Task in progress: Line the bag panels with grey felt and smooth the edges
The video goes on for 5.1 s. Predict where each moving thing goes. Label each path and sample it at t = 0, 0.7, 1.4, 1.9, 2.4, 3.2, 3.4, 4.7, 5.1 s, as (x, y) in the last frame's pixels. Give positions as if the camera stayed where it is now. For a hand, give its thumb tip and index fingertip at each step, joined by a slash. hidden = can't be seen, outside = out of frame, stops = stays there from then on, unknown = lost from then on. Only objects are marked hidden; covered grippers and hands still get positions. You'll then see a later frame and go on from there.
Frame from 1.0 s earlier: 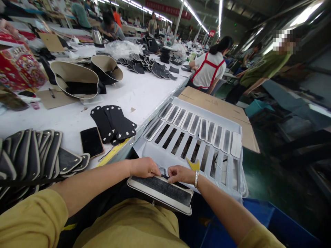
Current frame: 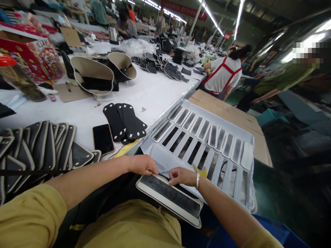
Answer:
left hand: (152, 174)/(157, 180) (149, 170)/(154, 176) (147, 170)/(149, 176) (147, 171)/(149, 176) (158, 176)/(159, 178) (186, 218)/(184, 221) (186, 216)/(183, 219) (185, 218)/(183, 222) (184, 212)/(184, 213)
right hand: (168, 185)/(174, 180) (158, 179)/(164, 175) (152, 175)/(159, 172) (150, 175)/(157, 170) (178, 191)/(185, 186) (201, 228)/(196, 228) (201, 228)/(196, 229) (200, 228)/(197, 232) (198, 223)/(197, 227)

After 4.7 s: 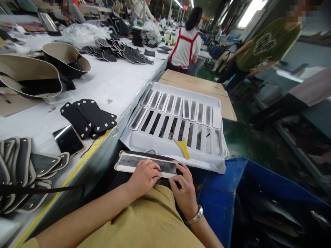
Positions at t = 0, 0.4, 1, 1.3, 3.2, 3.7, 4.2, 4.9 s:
black bag with grey felt-lined base: (147, 167) (147, 166) (146, 169) (146, 168) hidden (141, 172) (144, 166) (147, 166)
left hand: (160, 176)/(159, 180) (159, 172)/(159, 173) stops
right hand: (173, 179)/(171, 182) (172, 176)/(171, 179) (168, 194)/(164, 181) (169, 189)/(164, 181) unknown

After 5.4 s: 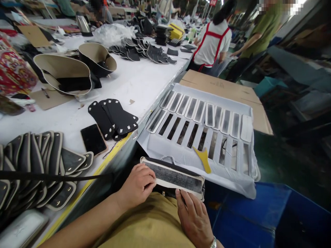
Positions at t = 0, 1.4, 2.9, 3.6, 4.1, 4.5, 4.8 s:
left hand: (155, 182)/(155, 187) (141, 177)/(140, 180) (137, 172)/(138, 175) (162, 190)/(165, 164) (167, 194)/(174, 169) (171, 196)/(175, 169) (181, 201)/(183, 170)
right hand: (182, 205)/(176, 192) (151, 192)/(153, 176) (153, 191)/(151, 175) (179, 199)/(182, 173) (186, 186)/(187, 168) (205, 168)/(209, 164) (205, 163)/(208, 162)

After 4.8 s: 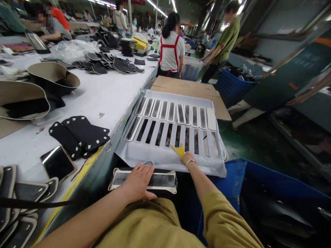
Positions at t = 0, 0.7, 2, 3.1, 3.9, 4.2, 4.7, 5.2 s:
black bag with grey felt-lined base: (144, 182) (142, 182) (141, 181) (136, 184) (142, 181) stops
yellow plastic scraper: (179, 151) (186, 159) (189, 184) (183, 179) (185, 180) (184, 179) stops
left hand: (154, 197)/(154, 168) (169, 199)/(166, 170) (167, 194)/(173, 165) (167, 193)/(173, 167) (168, 196)/(172, 165) (167, 194)/(170, 162) (166, 196)/(165, 166) (167, 195)/(167, 167)
right hand: (181, 157)/(184, 155) (186, 167)/(184, 166) (177, 166)/(180, 175) (175, 171)/(175, 172) (173, 166)/(175, 170) (172, 164)/(175, 170) stops

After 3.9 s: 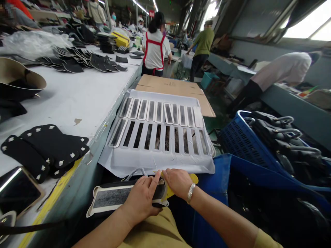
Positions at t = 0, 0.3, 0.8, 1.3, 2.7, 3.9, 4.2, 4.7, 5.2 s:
yellow plastic scraper: (177, 185) (175, 183) (174, 180) (175, 182) (174, 167) (134, 179) (120, 180) (106, 181) (105, 181)
left hand: (159, 208)/(161, 173) (158, 206)/(159, 170) (158, 208)/(155, 174) (158, 207)/(157, 175) (161, 209)/(158, 180) (75, 188)/(97, 177) (72, 191)/(96, 178) (70, 190)/(97, 178) (75, 190)/(95, 185)
right hand: (163, 174)/(166, 177) (161, 172)/(166, 177) (159, 172)/(165, 176) (159, 172)/(165, 177) (173, 149)/(166, 163) (123, 169)/(132, 173) (103, 175)/(116, 175) (84, 181)/(102, 178) (80, 187)/(96, 182)

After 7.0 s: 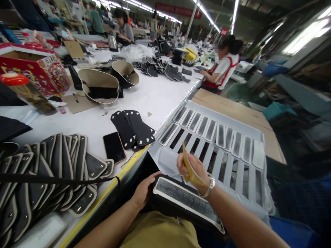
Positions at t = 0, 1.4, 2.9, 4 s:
black bag with grey felt-lined base: (186, 203) (185, 206) (183, 204) (188, 186)
yellow plastic scraper: (191, 172) (235, 217) (227, 219) (195, 242)
left hand: (156, 178)/(162, 172) (190, 228)/(196, 194) (187, 220)/(197, 192) (191, 167)/(197, 161)
right hand: (184, 150)/(178, 168) (233, 200)/(231, 209) (215, 200)/(221, 211) (200, 214)/(186, 225)

